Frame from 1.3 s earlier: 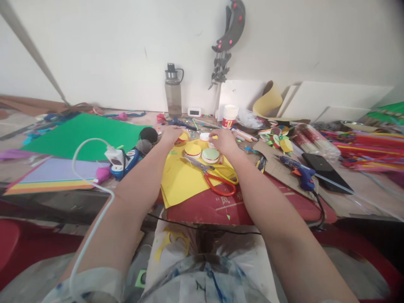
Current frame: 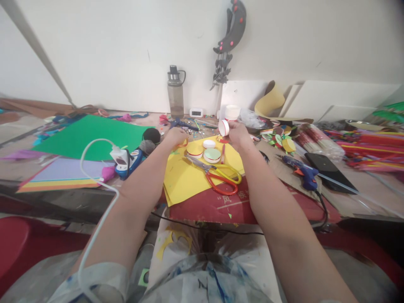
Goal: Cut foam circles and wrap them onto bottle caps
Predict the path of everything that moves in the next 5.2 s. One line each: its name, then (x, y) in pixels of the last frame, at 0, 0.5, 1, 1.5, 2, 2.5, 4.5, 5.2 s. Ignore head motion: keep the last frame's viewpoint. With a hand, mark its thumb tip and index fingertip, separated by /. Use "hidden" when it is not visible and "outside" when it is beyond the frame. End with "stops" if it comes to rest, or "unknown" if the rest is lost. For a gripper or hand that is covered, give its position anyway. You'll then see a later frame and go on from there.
red cap with yellow foam circle: (183, 142) (183, 142) (187, 139) (191, 135) (192, 137) (193, 136) (194, 140) (192, 126)
right hand: (221, 131)/(217, 127) (232, 129)/(228, 127) (233, 133)/(228, 130) (238, 129)/(231, 122) (236, 133)/(231, 127) (235, 134)/(231, 128) (217, 146)/(214, 146) (212, 130)/(209, 132)

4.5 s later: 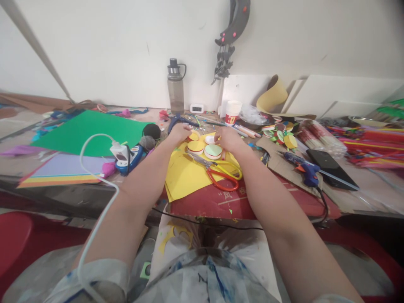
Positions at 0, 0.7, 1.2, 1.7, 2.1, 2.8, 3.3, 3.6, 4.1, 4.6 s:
scissors with red and yellow handles: (211, 167) (211, 167) (213, 167) (232, 141) (223, 128) (218, 132) (219, 131) stops
red cap with yellow foam circle: (194, 136) (192, 122) (186, 118) (186, 110) (193, 102) (202, 105) stops
left hand: (192, 135)/(192, 133) (190, 121)/(188, 118) (185, 111)/(185, 111) (185, 112)/(184, 102) (198, 103)/(193, 93) (216, 110)/(201, 94) (213, 110)/(201, 93) (211, 111)/(199, 93) (204, 107)/(198, 94) (202, 110)/(202, 98)
right hand: (218, 142)/(215, 142) (213, 126)/(210, 128) (218, 175)/(213, 162) (225, 153)/(220, 134) (219, 129)/(219, 118) (218, 135)/(217, 125) (221, 136)/(217, 127) (223, 137)/(218, 128) stops

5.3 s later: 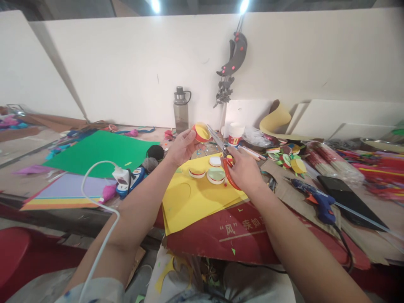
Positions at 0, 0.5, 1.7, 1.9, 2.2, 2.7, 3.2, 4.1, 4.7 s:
left hand: (196, 131)/(205, 130) (193, 126)/(204, 130) (211, 142)/(194, 123) (214, 143)/(194, 126) (216, 144)/(200, 130) (215, 144)/(198, 129) (206, 138)/(198, 126) (199, 132)/(201, 127) (186, 122)/(200, 125)

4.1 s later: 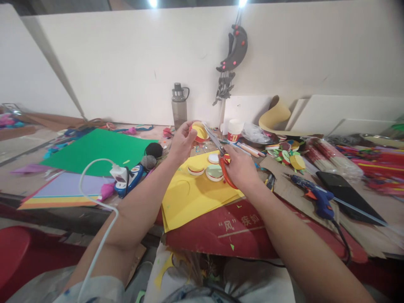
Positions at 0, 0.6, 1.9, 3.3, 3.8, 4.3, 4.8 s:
left hand: (196, 128)/(199, 123) (183, 119)/(198, 121) (213, 143)/(198, 125) (207, 141)/(202, 120) (207, 139)/(197, 118) (212, 143)/(194, 122) (216, 145)/(200, 123)

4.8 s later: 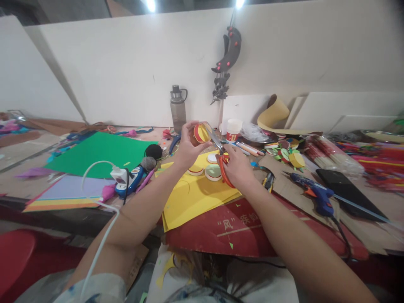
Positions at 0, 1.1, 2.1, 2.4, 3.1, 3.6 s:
left hand: (213, 145)/(197, 124) (196, 130)/(198, 122) (211, 147)/(198, 125) (211, 147)/(198, 125) (207, 144)/(197, 122) (208, 143)/(202, 123)

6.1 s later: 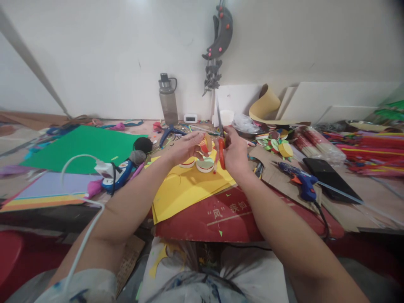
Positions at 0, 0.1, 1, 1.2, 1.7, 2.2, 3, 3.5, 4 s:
scissors with red and yellow handles: hidden (226, 134) (211, 170) (193, 179) stops
red cap with yellow foam circle: (206, 144) (204, 136) (163, 122) (165, 120) (180, 126) (183, 129) (195, 135) (193, 143) (195, 152)
white cap with red rim: (204, 151) (204, 151) (204, 151) (204, 151) (204, 151) (204, 143) (205, 128) (206, 126) (208, 134)
left hand: (205, 135)/(209, 138) (205, 140)/(205, 128) (165, 126)/(160, 111) (164, 122)/(160, 109) (174, 117)/(177, 116) (175, 117)/(181, 122) (194, 126)/(198, 127) (195, 131)/(197, 137) (196, 144)/(195, 150)

